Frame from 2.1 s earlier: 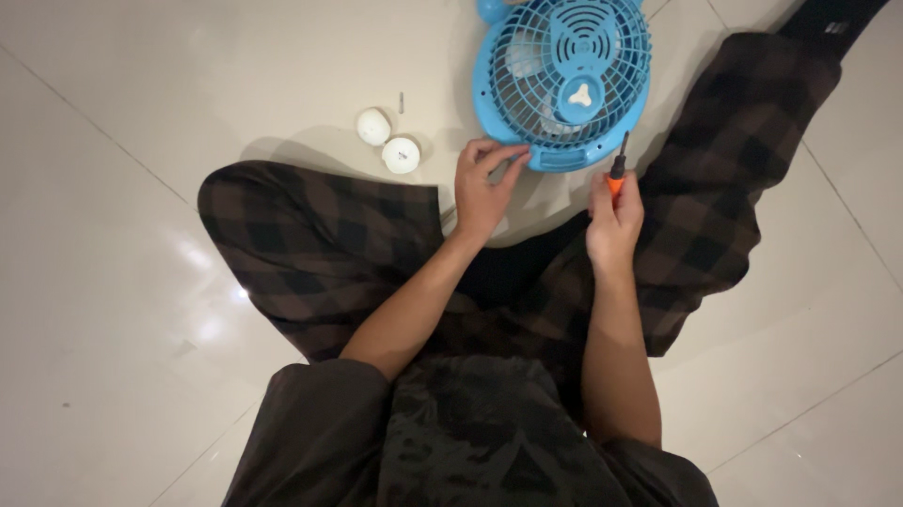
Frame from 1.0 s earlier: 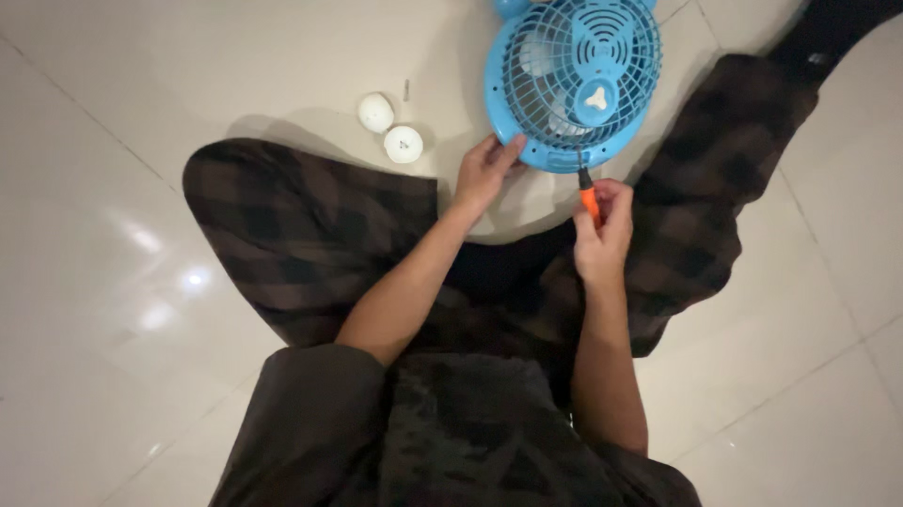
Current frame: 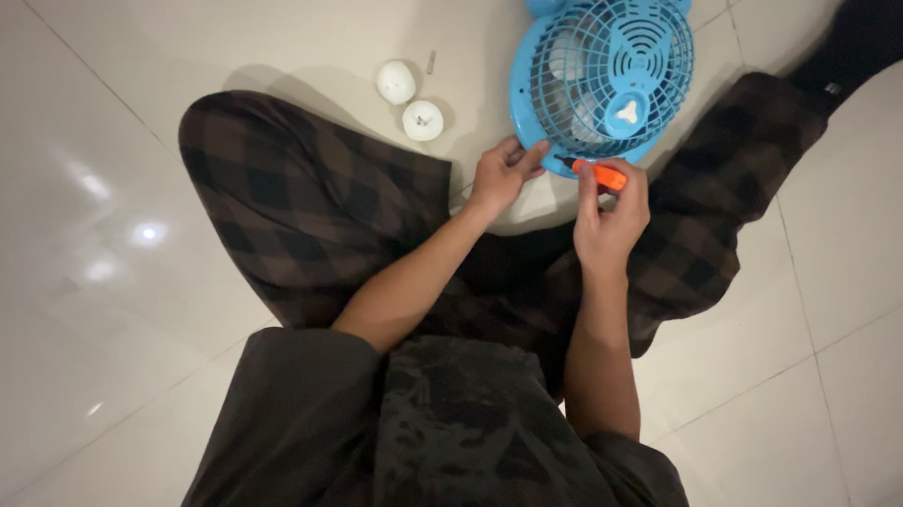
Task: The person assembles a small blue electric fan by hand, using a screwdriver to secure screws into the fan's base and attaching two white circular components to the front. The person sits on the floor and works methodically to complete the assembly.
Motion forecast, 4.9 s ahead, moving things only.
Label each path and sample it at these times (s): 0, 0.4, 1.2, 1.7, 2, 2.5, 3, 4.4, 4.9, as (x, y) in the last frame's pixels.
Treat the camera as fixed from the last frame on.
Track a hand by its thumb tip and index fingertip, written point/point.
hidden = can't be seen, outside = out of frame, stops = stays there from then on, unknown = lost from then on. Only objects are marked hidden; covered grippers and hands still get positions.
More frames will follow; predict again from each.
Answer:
small blue electric fan: (601, 82) (599, 82) (590, 95) (596, 106) (602, 106) (602, 109) (589, 100) (599, 107) (593, 100)
orange-handled screwdriver: (593, 172) (586, 154) (573, 190) (585, 214) (584, 216) (595, 215) (598, 208) (613, 208) (602, 210)
left hand: (541, 148)/(546, 144) (540, 149)/(544, 143) (550, 175)/(540, 162) (559, 190)/(545, 175) (557, 193)/(544, 176) (557, 193)/(546, 177) stops
right hand: (585, 165)/(602, 163) (570, 152)/(590, 146) (568, 191)/(594, 201) (577, 223)/(604, 195) (574, 223)/(591, 215) (590, 201)/(591, 223) (589, 211)/(606, 202) (599, 199)/(604, 205) (593, 211)/(616, 197)

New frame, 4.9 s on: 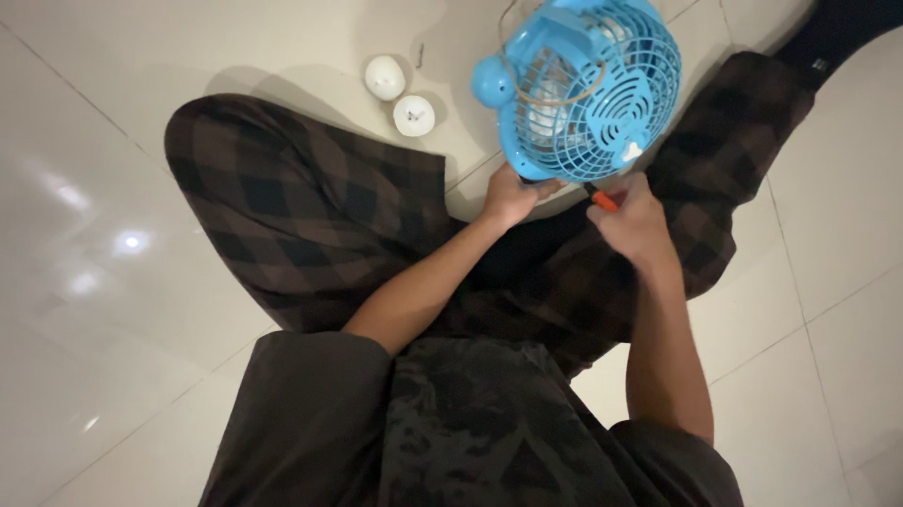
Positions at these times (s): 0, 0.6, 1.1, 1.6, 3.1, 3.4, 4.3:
small blue electric fan: (587, 89) (580, 87) (578, 79) (576, 81) (605, 55) (614, 9) outside
left hand: (559, 182)/(549, 166) (554, 181)/(549, 167) (556, 180)/(552, 167) (551, 183)/(549, 171) (574, 131)/(563, 116) (555, 31)/(564, 60) outside
right hand: (593, 201)/(615, 186) (600, 177)/(597, 195) (593, 194)/(612, 181) (597, 177)/(595, 196) (613, 202)/(603, 209) (625, 199)/(612, 204) (625, 198)/(613, 202)

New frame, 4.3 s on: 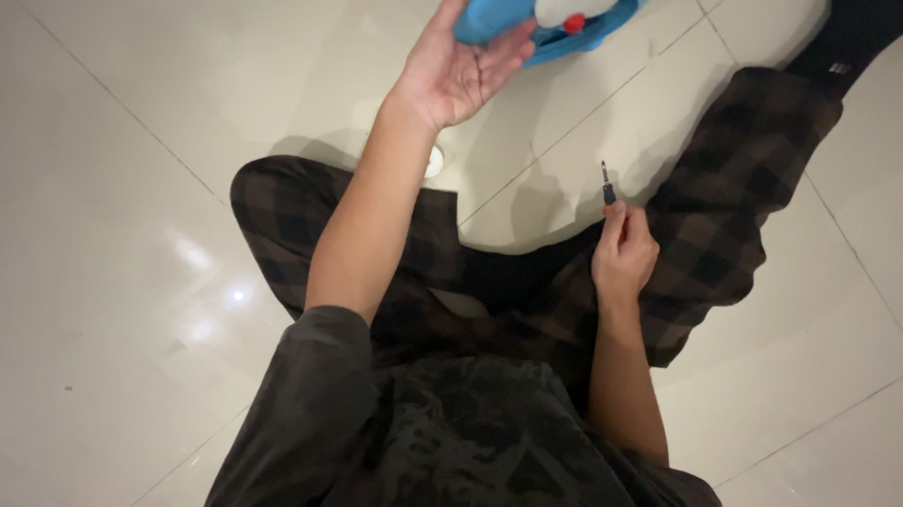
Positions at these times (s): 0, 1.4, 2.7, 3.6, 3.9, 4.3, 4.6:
small blue electric fan: (550, 21) (566, 119) stops
orange-handled screwdriver: (610, 201) (641, 200) (630, 196) stops
white round cap: (432, 161) (428, 144) (452, 123) hidden hidden (431, 115) (431, 115)
left hand: outside/(524, 22) (422, 130)/(420, 115) (464, 139)/(445, 106) (458, 152)/(460, 145) (461, 150)/(460, 147) (473, 150)/(472, 143) (488, 152)/(488, 144)
right hand: (620, 204)/(612, 210) (650, 205)/(633, 211) (641, 199)/(623, 206) stops

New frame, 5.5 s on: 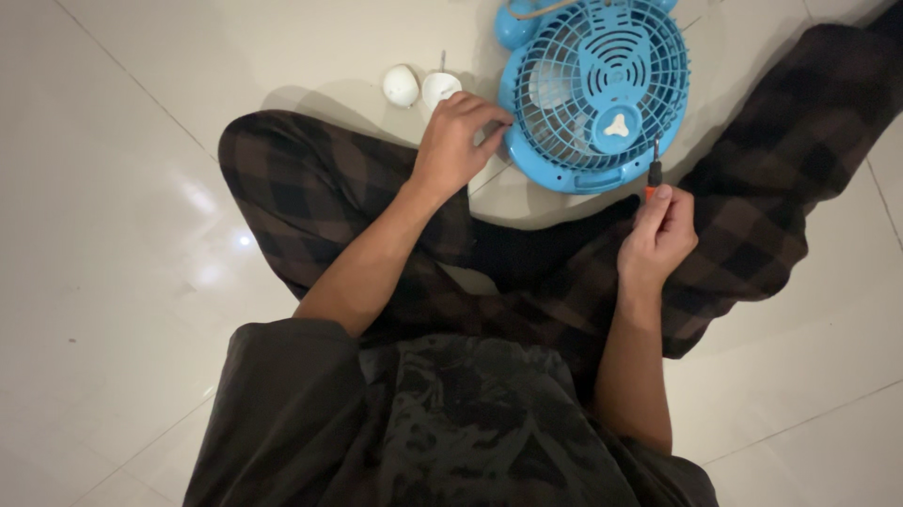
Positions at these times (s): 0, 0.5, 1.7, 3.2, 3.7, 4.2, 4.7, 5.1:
small blue electric fan: (594, 94) (598, 91) (614, 93) (592, 88) (607, 89) (606, 85) (607, 90) (612, 89)
orange-handled screwdriver: (653, 184) (654, 186) (555, 166) (540, 167) (536, 167) (533, 161) (544, 166) (551, 166)
left hand: (504, 131)/(508, 119) (528, 145)/(514, 125) (561, 180)/(533, 149) (537, 181)/(522, 155) (539, 169)/(537, 160) (543, 168)/(544, 150) (538, 171)/(530, 152) (544, 173)/(543, 158)
right hand: (665, 186)/(648, 197) (664, 189)/(649, 197) (554, 162)/(564, 154) (532, 177)/(554, 149) (525, 162)/(549, 160) (526, 168)/(534, 150) (527, 156)/(551, 165) (543, 171)/(549, 150)

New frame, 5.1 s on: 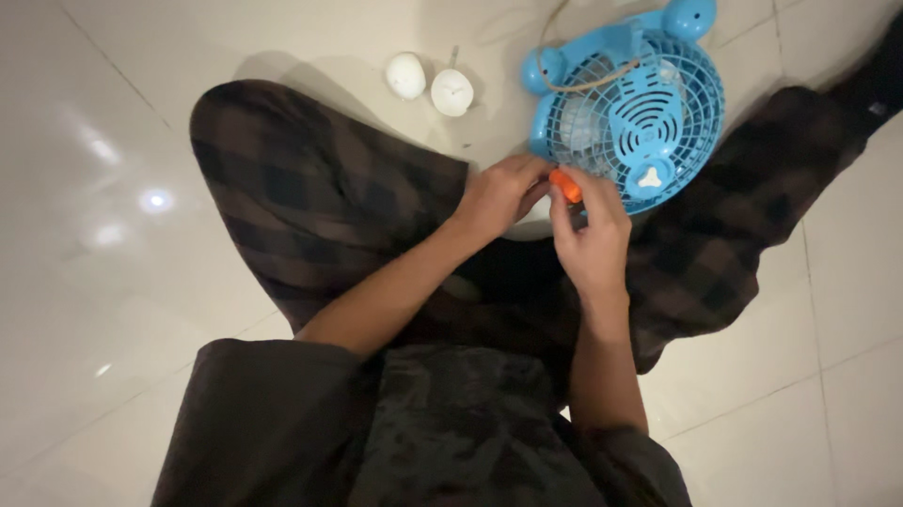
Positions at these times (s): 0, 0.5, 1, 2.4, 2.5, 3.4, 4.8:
small blue electric fan: (626, 115) (646, 131) (646, 131) (589, 114) (602, 118) (589, 90) (573, 80)
orange-handled screwdriver: (564, 184) (582, 189) (720, 229) (606, 204) (610, 211) (623, 225) (574, 225)
left hand: (546, 185)/(549, 170) (483, 157)/(487, 138) (471, 152)/(468, 149) (473, 122)/(470, 119) (485, 102)/(481, 99) (491, 119)/(484, 98) (538, 194)/(538, 179)
right hand: (555, 188)/(566, 169) (568, 170)/(589, 192) (793, 240)/(746, 234) (636, 176)/(641, 146) (652, 190)/(648, 168) (682, 193)/(650, 185) (619, 176)/(587, 172)

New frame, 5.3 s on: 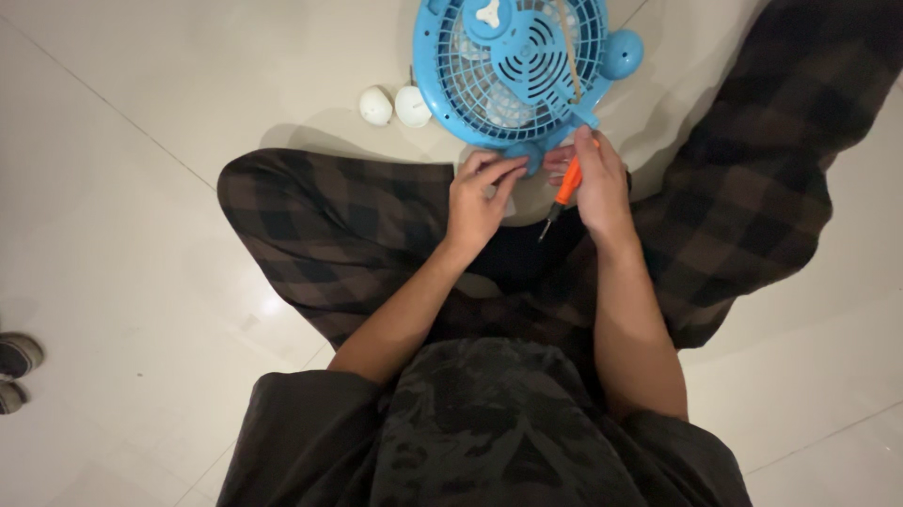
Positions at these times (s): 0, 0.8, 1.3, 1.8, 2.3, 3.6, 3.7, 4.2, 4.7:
small blue electric fan: (514, 59) (511, 60) (513, 61) (510, 62) (508, 62) (518, 55) (516, 48) (518, 35) (518, 39)
orange-handled screwdriver: (566, 189) (564, 187) (567, 184) (563, 183) (562, 182) (573, 180) (576, 182) (585, 173) (597, 155)
left hand: (519, 173)/(521, 157) (523, 172)/(523, 155) (522, 171)/(524, 154) (521, 172)/(523, 155) (520, 173)/(522, 155) (492, 153)/(502, 149) (486, 148)/(505, 141) (492, 136)/(519, 125) (504, 147)/(515, 132)
right hand: (588, 128)/(566, 134) (583, 127)/(563, 136) (585, 126)/(563, 138) (581, 127)/(561, 138) (580, 125)/(560, 140) (607, 131)/(586, 147) (612, 136)/(588, 150) (629, 130)/(599, 147) (628, 107)/(614, 119)

